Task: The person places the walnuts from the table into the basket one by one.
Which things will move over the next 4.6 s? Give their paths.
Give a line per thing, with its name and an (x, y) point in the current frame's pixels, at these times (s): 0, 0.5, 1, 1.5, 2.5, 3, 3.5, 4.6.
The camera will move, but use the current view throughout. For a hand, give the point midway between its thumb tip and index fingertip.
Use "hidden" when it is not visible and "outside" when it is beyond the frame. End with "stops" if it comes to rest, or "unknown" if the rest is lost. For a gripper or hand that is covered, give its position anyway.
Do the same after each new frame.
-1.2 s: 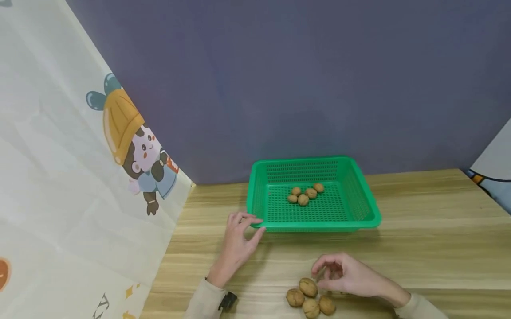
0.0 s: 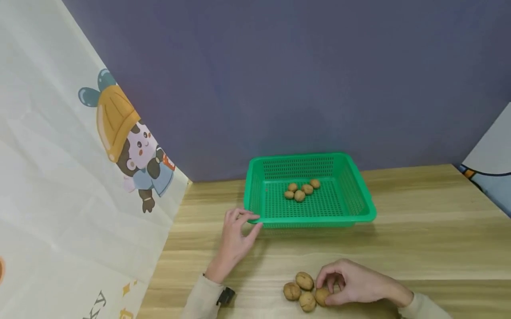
brown walnut: (323, 296) (332, 256) (337, 198) (315, 159) (300, 182) (300, 188) stops
right hand: (326, 300) (337, 259) (344, 199) (318, 157) (302, 180) (303, 184) (303, 169) (311, 274)

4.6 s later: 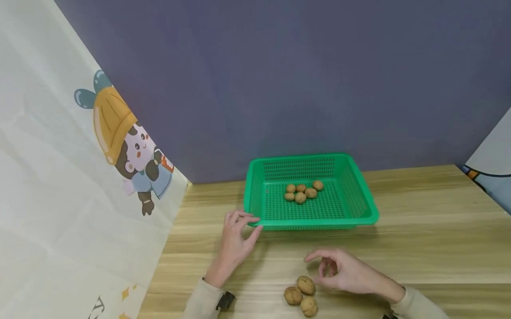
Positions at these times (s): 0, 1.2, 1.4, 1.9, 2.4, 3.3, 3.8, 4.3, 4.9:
oval brown walnut: (306, 284) (306, 284) (305, 285) (309, 283) (319, 253) (315, 175) (305, 164) (304, 175) (307, 181)
right hand: (313, 275) (309, 286) (309, 289) (314, 285) (325, 256) (322, 175) (310, 163) (306, 174) (310, 180)

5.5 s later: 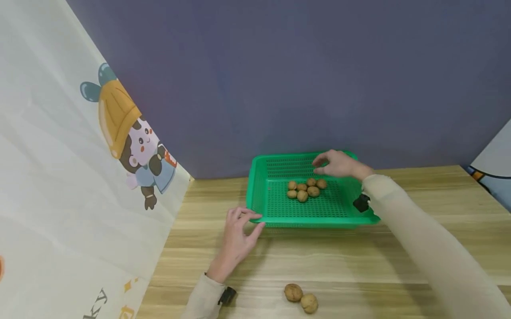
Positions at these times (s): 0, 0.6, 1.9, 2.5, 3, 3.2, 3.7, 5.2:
light brown walnut: (309, 303) (309, 303) (311, 300) (319, 297) (322, 266) (326, 224) (318, 169) (302, 181)
right hand: (317, 169) (310, 243) (315, 304) (319, 303) (325, 273) (329, 229) (319, 170) (305, 179)

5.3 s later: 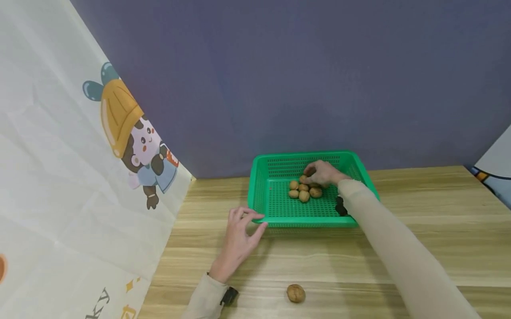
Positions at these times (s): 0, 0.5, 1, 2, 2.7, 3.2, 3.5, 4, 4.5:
darker brown walnut: (295, 293) (295, 293) (295, 293) (295, 295) (307, 261) (317, 171) (316, 174) (325, 184) (325, 187)
right hand: (306, 176) (302, 177) (305, 253) (301, 300) (312, 266) (324, 173) (321, 174) (330, 185) (332, 187)

